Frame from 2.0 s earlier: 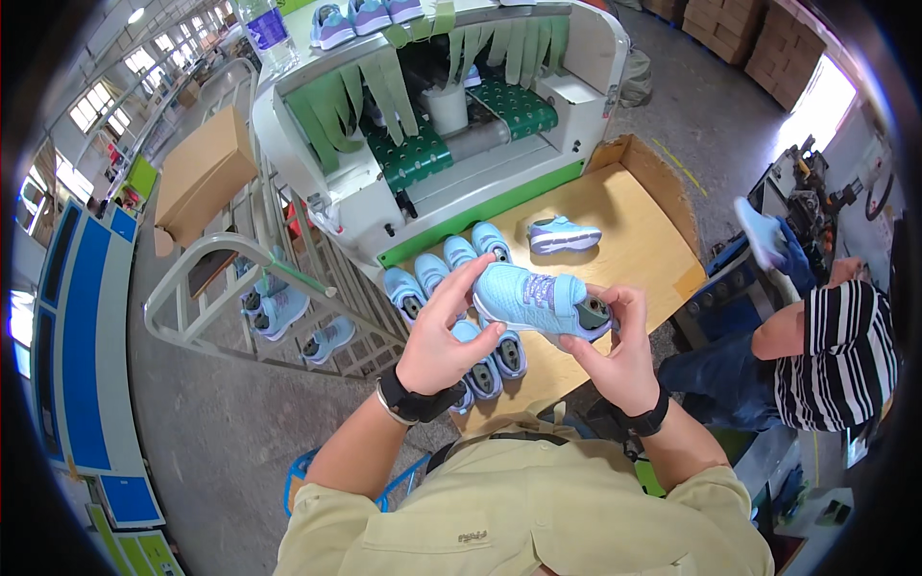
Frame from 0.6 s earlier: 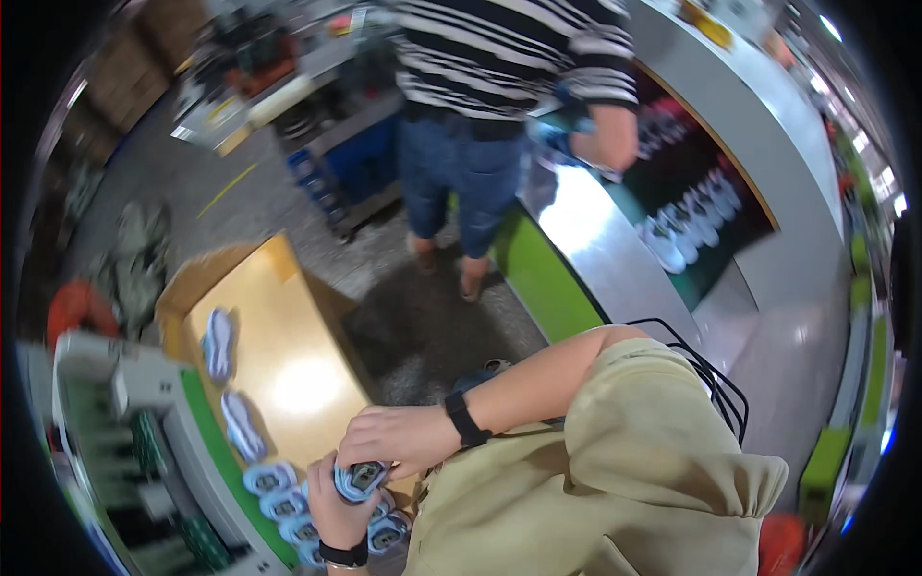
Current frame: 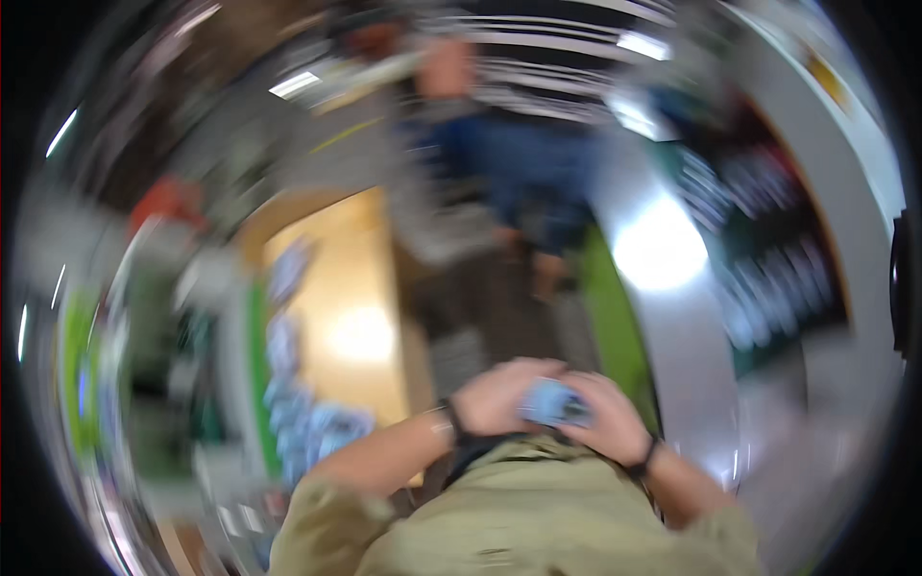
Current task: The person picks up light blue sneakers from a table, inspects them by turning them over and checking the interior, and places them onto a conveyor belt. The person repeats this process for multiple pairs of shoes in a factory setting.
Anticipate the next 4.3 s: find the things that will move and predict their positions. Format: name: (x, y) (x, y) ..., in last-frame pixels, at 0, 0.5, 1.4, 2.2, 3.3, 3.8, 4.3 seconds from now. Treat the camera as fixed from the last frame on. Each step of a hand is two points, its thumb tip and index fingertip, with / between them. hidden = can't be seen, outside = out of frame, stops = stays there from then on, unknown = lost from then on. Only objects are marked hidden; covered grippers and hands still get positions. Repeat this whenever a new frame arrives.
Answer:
light blue sneaker: (555, 403) (510, 427) (513, 446) (500, 461) (448, 463) (387, 422) (330, 393)
left hand: (545, 426)/(565, 379) (506, 446)/(487, 419) (515, 462)/(490, 438) (503, 474)/(477, 452) (400, 448)/(405, 439) (323, 420)/(354, 382) (288, 392)/(301, 364)
right hand: (564, 426)/(564, 382) (536, 434)/(501, 412) (537, 450)/(498, 429) (525, 463)/(485, 444) (467, 494)/(440, 447) (413, 453)/(389, 403) (357, 422)/(334, 377)

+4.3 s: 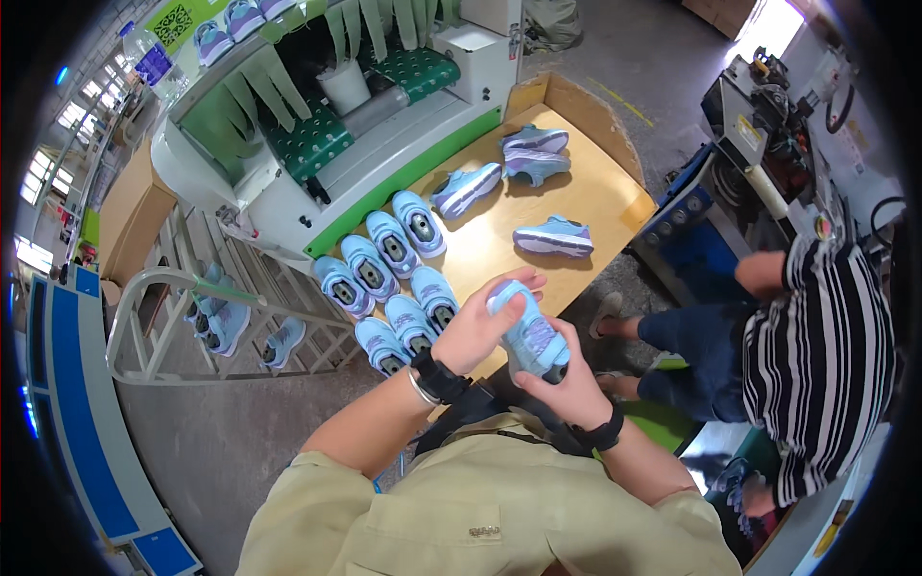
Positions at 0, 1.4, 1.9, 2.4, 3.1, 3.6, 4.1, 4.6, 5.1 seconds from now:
light blue sneaker: (529, 331) (433, 267) (380, 248) outside outside stops
light blue sneaker: (553, 238) (553, 238) (553, 238) (553, 238) (553, 238) (554, 244) (487, 293) stops
light blue sneaker: hidden hidden hidden hidden (540, 203) (540, 203) (540, 203) (534, 220) (543, 243)
left hand: (517, 296)/(529, 273) (374, 250)/(397, 225) (313, 256)/(332, 222) (364, 325)/(366, 314) (422, 327)/(397, 299) (427, 327)/(404, 307) (435, 327)/(411, 308) (433, 332)/(409, 312) (426, 328)/(403, 307)
right hand: (518, 379)/(539, 321) (459, 319)/(439, 254) (420, 284)/(396, 219) outside (490, 292)/(480, 279) (574, 239)/(583, 245) (519, 288)/(514, 262) (553, 234)/(550, 204) (544, 277)/(556, 238)

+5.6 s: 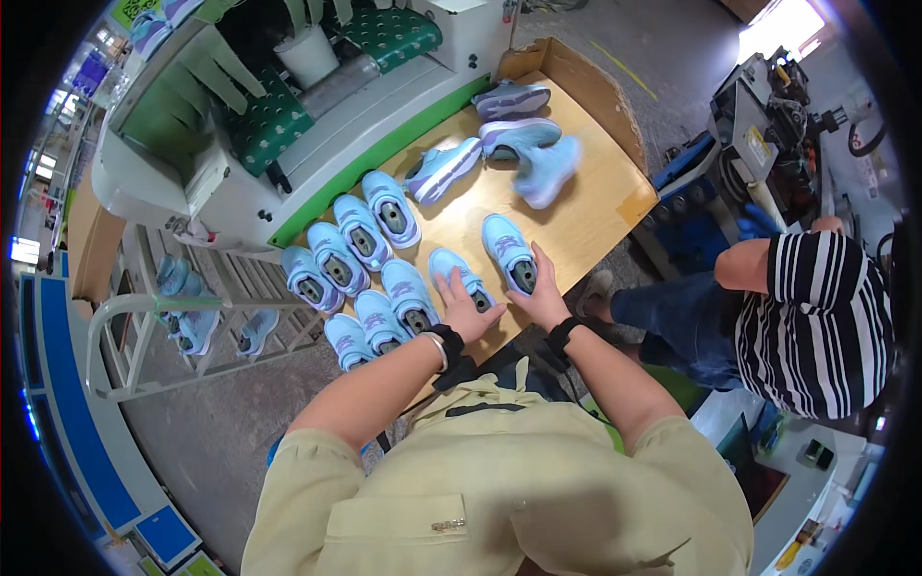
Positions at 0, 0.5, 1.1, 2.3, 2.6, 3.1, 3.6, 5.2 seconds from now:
light blue sneaker: (519, 137) (519, 137) (519, 137) (519, 137) (519, 137) (519, 137) (519, 137) (399, 226)
light blue sneaker: (460, 281) (398, 205) (232, 96) (232, 96) (232, 96) (232, 96) hidden hidden
light blue sneaker: (510, 255) (478, 180) (343, 13) (343, 13) (343, 13) (343, 13) hidden hidden
light blue sneaker: hidden (520, 167) (520, 167) (478, 268) (449, 280) stops
light blue sneaker: hidden hidden hidden hidden hidden (528, 162) (528, 227) (482, 252)
left hand: (498, 308)/(452, 271) (401, 224)/(380, 187) (326, 196)/(297, 165) (364, 342)/(342, 330) (365, 346)/(341, 334) (363, 354)/(340, 340) unknown
right hand: (511, 293)/(533, 245) (490, 209)/(510, 161) (466, 107)/(472, 65) (476, 289)/(493, 256) (453, 243)/(453, 208) (446, 207)/(446, 168) (563, 225)/(554, 202) (484, 242)/(481, 213)

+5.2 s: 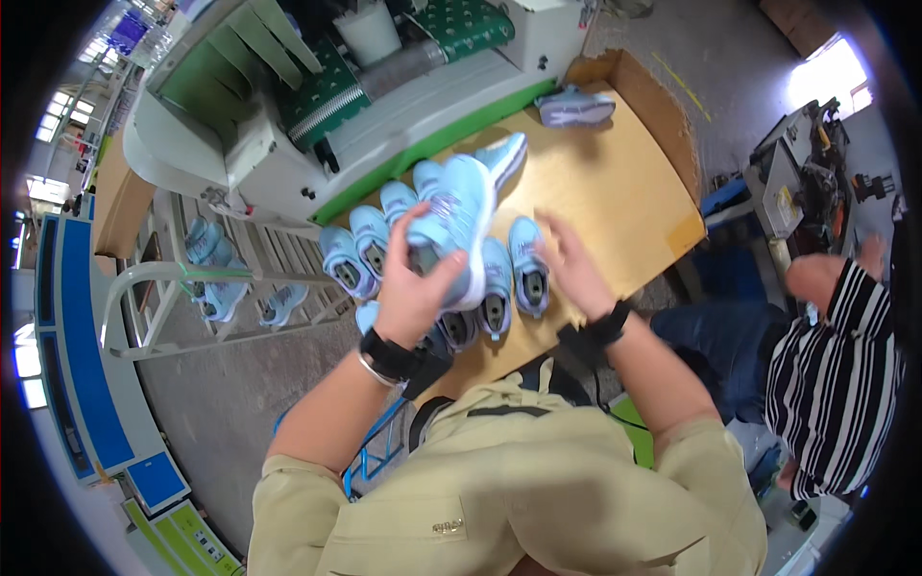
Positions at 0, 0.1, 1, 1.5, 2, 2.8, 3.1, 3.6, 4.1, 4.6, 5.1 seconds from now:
light blue sneaker: (575, 107) (575, 107) (575, 107) (575, 107) (575, 107) (567, 128) (544, 209) (363, 134) (303, 61) stops
light blue sneaker: (452, 230) (397, 165) (305, 40) (305, 40) (305, 40) (305, 40) (305, 40) (305, 40) (305, 40) hidden hidden
light blue sneaker: (529, 265) (529, 260) outside outside outside outside outside outside outside hidden hidden
light blue sneaker: hidden hidden (570, 112) (567, 162) (544, 275) (544, 275) (544, 275) (534, 267) (504, 39) outside outside
light blue sneaker: hidden hidden hidden hidden hidden hidden hidden (616, 191) (616, 191) (616, 191) (519, 245)
left hand: (467, 253)/(432, 199) (409, 171)/(371, 142) (456, 342)/(434, 298) (448, 332)/(431, 288) (451, 326)/(432, 282) (454, 342)/(433, 298) (448, 277)/(426, 234) (374, 156)/(324, 119) (374, 155)/(316, 130) (417, 299)/(380, 251) (434, 264)/(411, 222)
right hand: (533, 256)/(534, 225) (524, 292)/(531, 253) (465, 77)/(478, 31) (578, 194)/(591, 176) (573, 206)/(574, 209) (578, 163)/(591, 141) (561, 237)/(559, 198) (534, 301)/(552, 261) (517, 78)/(551, 26) (524, 115)/(549, 69) (548, 244)/(543, 188)

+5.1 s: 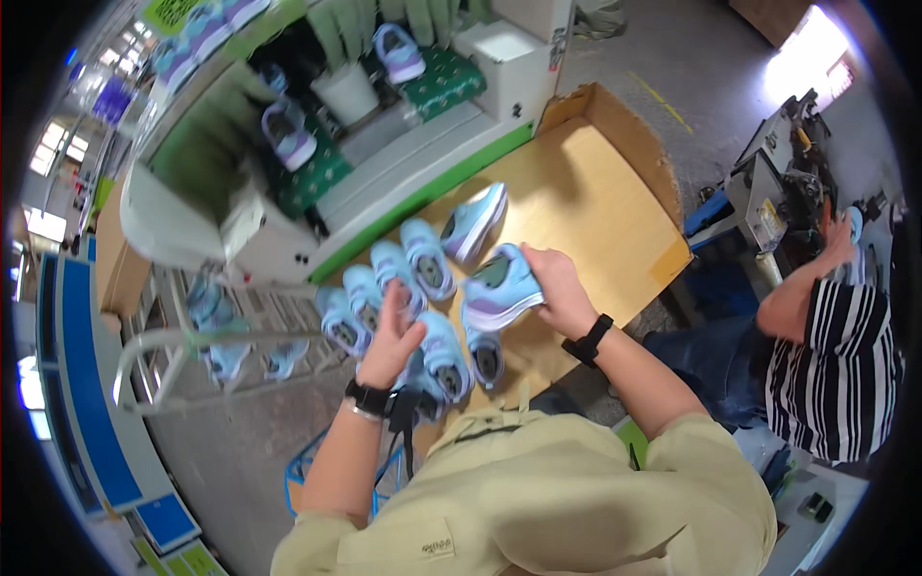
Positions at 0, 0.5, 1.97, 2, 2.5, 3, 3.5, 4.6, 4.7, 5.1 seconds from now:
light blue sneaker: (503, 288) (521, 303) (507, 313) (507, 313) (507, 313) (507, 313) (504, 303) (394, 56) stops
light blue sneaker: hidden hidden (489, 174) (494, 176) (513, 180) (506, 250) (333, 158) (283, 131) stops
light blue sneaker: hidden hidden hidden hidden hidden hidden hidden (561, 173) (548, 175) (531, 240)
left hand: (425, 327)/(399, 286) (522, 373)/(502, 315) (469, 395)/(461, 348) (469, 395)/(461, 347) (467, 384)/(458, 338) (490, 342)/(444, 297) (359, 189)/(305, 174) (465, 370)/(441, 330) stops
right hand: (528, 296)/(519, 247) (523, 352)/(538, 310) (504, 192)/(510, 160) (517, 193)/(521, 165) (512, 204)/(537, 180) (523, 276)/(535, 258) (499, 341)/(520, 292) (537, 199)/(550, 162) (548, 217)/(562, 177) (552, 266)/(555, 240)

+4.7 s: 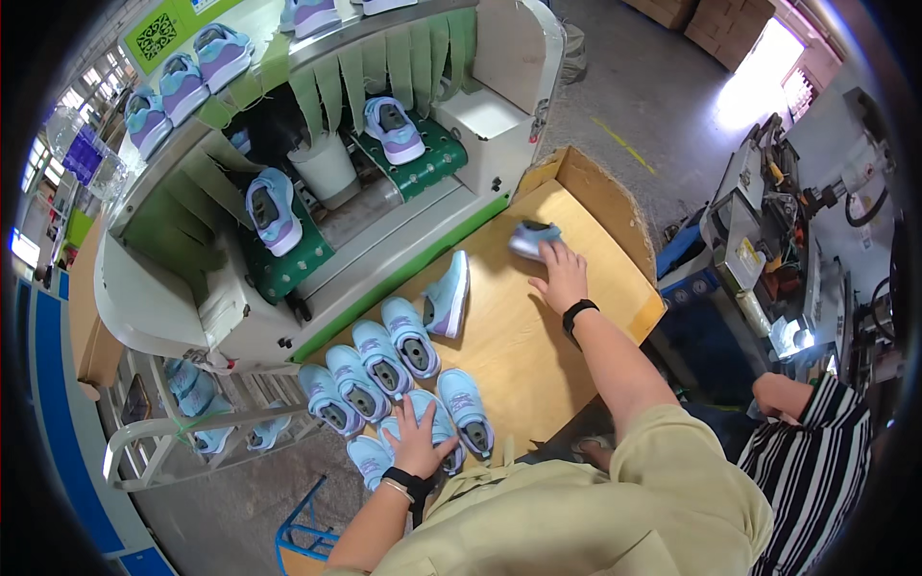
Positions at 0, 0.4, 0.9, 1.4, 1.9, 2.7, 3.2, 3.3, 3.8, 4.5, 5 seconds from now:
light blue sneaker: (447, 295) (447, 295) (447, 295) (447, 295) (447, 295) (447, 295) (447, 295) (447, 295) (448, 289) (444, 186) (342, 134)
light blue sneaker: (536, 240) (521, 308) (527, 370) (497, 380) (494, 382) (496, 392) stops
light blue sneaker: hidden hidden hidden hidden hidden (491, 306) (508, 293) (486, 304) (261, 230) (253, 224) (253, 224)
left hand: (459, 443)/(431, 404) (457, 440)/(430, 404) (457, 432)/(433, 400) (461, 426)/(436, 394) (460, 425)/(437, 393) (451, 455)/(420, 418) (451, 443)/(413, 399) (459, 420)/(404, 369) (288, 247)/(241, 227) (401, 382)/(366, 356) (402, 385)/(366, 359)
right hand: (537, 282)/(549, 240) (543, 332)/(545, 306) (510, 390)/(521, 354) (481, 386)/(483, 371) (485, 386)/(483, 376) (497, 348)/(511, 313) (499, 312)/(521, 276) (488, 331)/(503, 291) (438, 334)/(426, 306) (490, 213)/(493, 163) (358, 61)/(359, 42)

